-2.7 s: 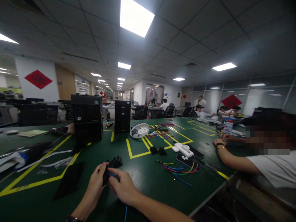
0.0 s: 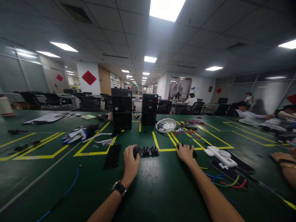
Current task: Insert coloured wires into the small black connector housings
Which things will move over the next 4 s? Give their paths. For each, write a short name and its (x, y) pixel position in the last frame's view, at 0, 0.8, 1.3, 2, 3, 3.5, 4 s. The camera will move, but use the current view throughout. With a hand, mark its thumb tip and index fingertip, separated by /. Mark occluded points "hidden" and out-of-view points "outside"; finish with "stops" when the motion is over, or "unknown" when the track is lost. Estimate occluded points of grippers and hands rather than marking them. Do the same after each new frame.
green and yellow wire: (227, 186) (227, 186) (227, 173) (180, 186) (180, 183) (182, 187) (180, 187)
black connector housing: (179, 147) (150, 167) (150, 169) (145, 165) (148, 164) (147, 168) (140, 162)
left hand: (138, 153)/(137, 146) (147, 156)/(151, 156) (147, 158)/(151, 158) (139, 155)/(146, 154) (145, 158)/(148, 156) (145, 158)/(147, 157) (145, 157)/(140, 155)
right hand: (177, 149)/(179, 143) (198, 175)/(194, 170) (216, 155)/(213, 154) (150, 163)/(146, 160) (152, 163)/(147, 160) (151, 171)/(146, 164) (149, 174)/(145, 168)

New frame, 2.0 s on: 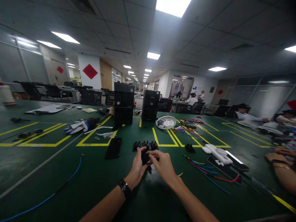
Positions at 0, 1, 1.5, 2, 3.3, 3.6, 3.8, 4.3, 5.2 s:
green and yellow wire: (179, 175) (178, 173) (181, 177) (178, 177) (79, 171) (92, 172) stops
black connector housing: (145, 157) (148, 156) (147, 160) (141, 154) (145, 160) (144, 159) (154, 161) (161, 144) (161, 146)
black connector housing: (190, 148) (190, 148) (190, 148) (190, 148) (190, 148) (190, 148) (190, 148) (190, 148) (174, 142)
left hand: (140, 148)/(146, 147) (146, 150)/(148, 150) (146, 151)/(147, 151) (145, 150)/(141, 148) (142, 147)/(151, 152) (140, 146)/(148, 149) (147, 149)/(154, 151) (153, 153)/(157, 154) (151, 151)/(153, 152)
right hand: (150, 155)/(146, 153) (152, 156)/(147, 153) (151, 162)/(146, 157) (149, 165)/(145, 160) (84, 157)/(92, 152) (140, 165)/(137, 150) (158, 165)/(152, 152) (165, 147)/(159, 138) (173, 146)/(172, 139)

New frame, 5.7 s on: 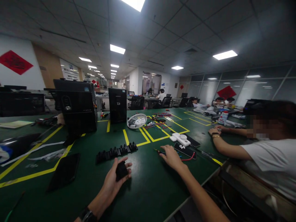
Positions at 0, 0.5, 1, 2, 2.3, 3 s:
red wire: (186, 160) (173, 156) (174, 159) (145, 180) stops
black connector housing: (122, 170) (122, 173) (122, 174) (107, 170) (108, 169) (109, 168)
left hand: (120, 159)/(126, 158) (122, 161)/(128, 160) (123, 161)/(128, 159) (104, 160)/(109, 160) stops
right hand: (160, 155)/(158, 149) (165, 148)/(165, 149) (166, 152)/(166, 151) (121, 173)/(113, 169) stops

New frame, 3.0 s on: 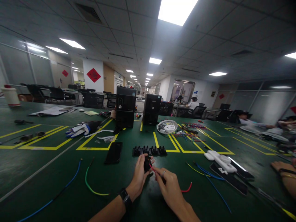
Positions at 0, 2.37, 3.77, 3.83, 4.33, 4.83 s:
red wire: (184, 191) (86, 181) stops
short blue wire: (211, 175) (211, 175) hidden hidden (203, 166) (159, 158)
black connector housing: (136, 151) (136, 151) (168, 152) (170, 154) (159, 157) (151, 151)
right hand: (157, 174)/(151, 167) (132, 164)/(131, 151) (209, 180)/(204, 176) (210, 180)/(206, 177) (197, 156)/(192, 155) (158, 155)/(159, 158)

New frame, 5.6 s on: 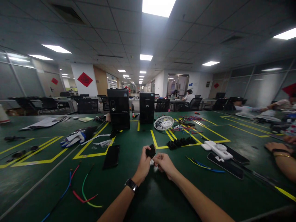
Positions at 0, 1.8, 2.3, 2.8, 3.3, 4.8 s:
short blue wire: (155, 162) (152, 150) (85, 189) stops
thin green-yellow wire: (197, 164) (197, 164) (197, 164) (197, 164) (197, 164) (154, 159)
black connector housing: (151, 152) (148, 156) (147, 161) (135, 151) stops
black connector housing: (171, 146) (171, 146) (171, 146) (171, 146) (159, 152) (148, 156)
left hand: (152, 156)/(150, 150) (143, 150)/(144, 150) (142, 149)/(146, 150) (151, 153)/(150, 149) (148, 149)/(147, 147) (141, 148)/(146, 147)
right hand: (153, 157)/(155, 160) (152, 153)/(149, 157) (151, 170)/(141, 152) (147, 145)/(147, 140) (158, 155)/(156, 145) (157, 158)/(156, 164)

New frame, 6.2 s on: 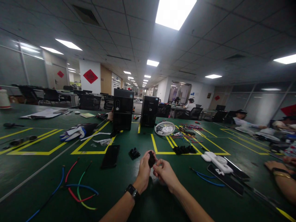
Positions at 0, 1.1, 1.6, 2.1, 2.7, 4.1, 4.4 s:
thin green-yellow wire: (155, 164) (153, 164) (118, 155) (87, 179) stops
medium blue wire: (209, 181) (209, 181) (209, 181) (209, 181) (209, 181) (221, 187) (200, 175)
black connector housing: (151, 159) (148, 159) (158, 168) (149, 155) (146, 150) (142, 151) (142, 151)
black connector housing: (177, 150) (177, 150) (177, 150) (177, 150) (177, 150) (153, 160) (151, 157)
left hand: (149, 153)/(153, 152) (141, 152)/(144, 150) (155, 161)/(159, 162) unknown
right hand: (153, 164)/(157, 166) (155, 165)/(155, 174) (125, 152)/(123, 154) (153, 159)/(149, 151) (145, 153)/(143, 144) (197, 172)/(196, 173) (167, 158)/(167, 161)

